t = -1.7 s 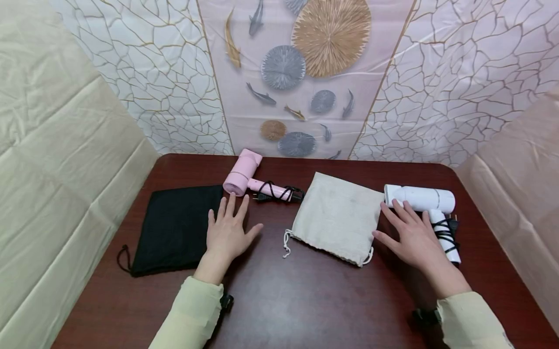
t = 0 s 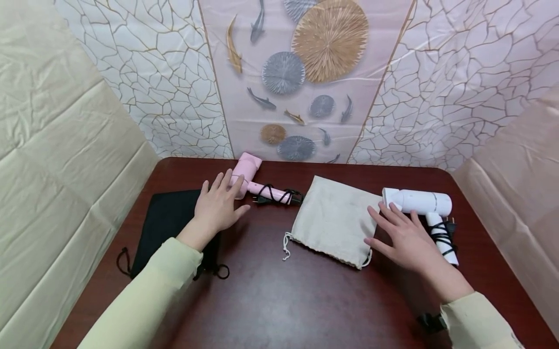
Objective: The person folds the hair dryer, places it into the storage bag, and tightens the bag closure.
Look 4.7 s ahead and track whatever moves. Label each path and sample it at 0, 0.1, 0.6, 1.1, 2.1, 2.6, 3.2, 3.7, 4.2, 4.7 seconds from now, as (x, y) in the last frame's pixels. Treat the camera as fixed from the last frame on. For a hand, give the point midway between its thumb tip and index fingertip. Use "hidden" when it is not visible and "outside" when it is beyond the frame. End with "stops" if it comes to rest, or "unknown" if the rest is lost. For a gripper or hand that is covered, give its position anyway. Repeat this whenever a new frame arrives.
pink folding hair dryer: (245, 177) (245, 177) (245, 177) (245, 177) (245, 180) (242, 190) (239, 202) stops
right hand: (371, 224) (371, 225) (371, 228) (373, 234) (373, 240) (370, 241) (368, 244) stops

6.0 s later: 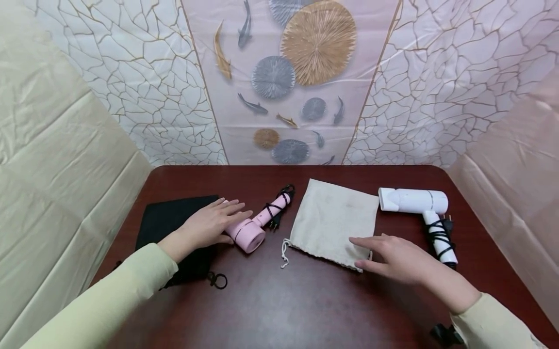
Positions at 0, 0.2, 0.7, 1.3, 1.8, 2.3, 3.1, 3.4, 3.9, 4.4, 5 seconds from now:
pink folding hair dryer: (239, 229) (241, 228) (247, 231) (249, 233) (251, 234) (257, 230) (271, 235) stops
left hand: (247, 227) (249, 227) (256, 232) (258, 235) (262, 235) (268, 231) (283, 236) (286, 237) (285, 236) stops
right hand: (357, 249) (358, 250) (355, 250) (353, 251) (346, 247) (325, 220) (309, 193) (307, 192) (308, 187) stops

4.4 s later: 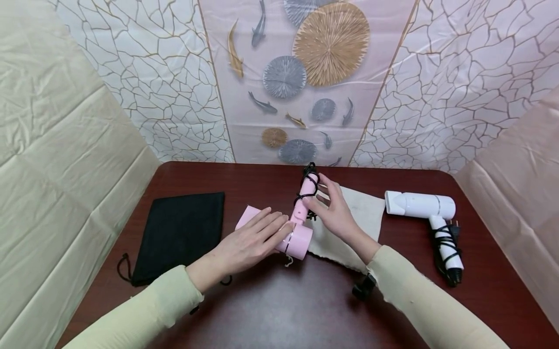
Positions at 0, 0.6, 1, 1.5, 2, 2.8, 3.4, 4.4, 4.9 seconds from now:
right hand: (317, 186) (316, 184) (315, 181) (305, 182) (301, 181) (297, 189) (293, 186) (283, 199) (288, 191)

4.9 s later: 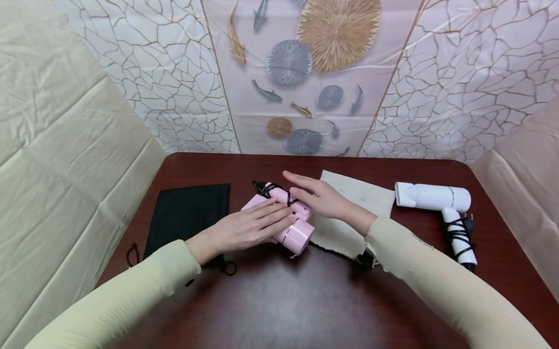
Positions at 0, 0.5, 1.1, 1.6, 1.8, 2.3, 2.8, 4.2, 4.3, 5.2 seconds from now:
pink folding hair dryer: (279, 220) (272, 210) (275, 204) (273, 211) stops
left hand: (291, 227) (284, 216) (287, 211) (285, 216) (284, 216) (281, 212) (261, 208) (200, 247) stops
right hand: (293, 184) (322, 194) (331, 210) (331, 218) (328, 219) (325, 220) (324, 218) (318, 219) stops

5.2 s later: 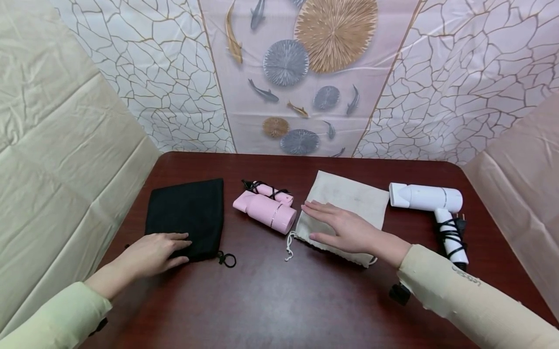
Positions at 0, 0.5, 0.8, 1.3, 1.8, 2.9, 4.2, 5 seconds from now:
pink folding hair dryer: (266, 208) (266, 208) (266, 208) (266, 208) (266, 208) (267, 209) (273, 204) (268, 225)
black drawstring bag: (183, 221) (187, 219) (192, 216) (195, 214) (196, 214) (196, 213) (201, 212) (205, 207)
left hand: (197, 250) (197, 236) (202, 224) (206, 208) (209, 205) (211, 203) (218, 204) (229, 192)
right hand: (312, 221) (310, 221) (310, 221) (307, 219) (302, 219) (283, 221) (286, 209) (288, 232)

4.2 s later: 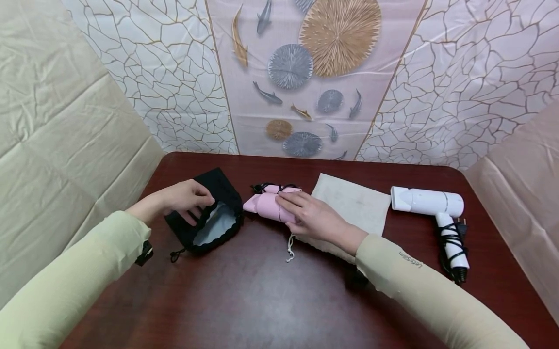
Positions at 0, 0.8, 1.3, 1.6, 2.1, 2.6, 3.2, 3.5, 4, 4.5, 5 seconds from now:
pink folding hair dryer: (276, 205) (271, 225) (263, 227) (262, 224) (256, 227) (249, 227) (244, 226) (241, 228) stops
black drawstring bag: (204, 211) (209, 207) (210, 208) (211, 209) (214, 211) (216, 213) (216, 215) stops
left hand: (221, 204) (232, 193) (238, 197) (241, 199) (246, 199) (248, 198) (250, 197) (247, 198) (251, 196) (255, 195) (249, 202)
right hand: (288, 211) (290, 233) (280, 237) (279, 234) (273, 236) (268, 236) (260, 236) stops

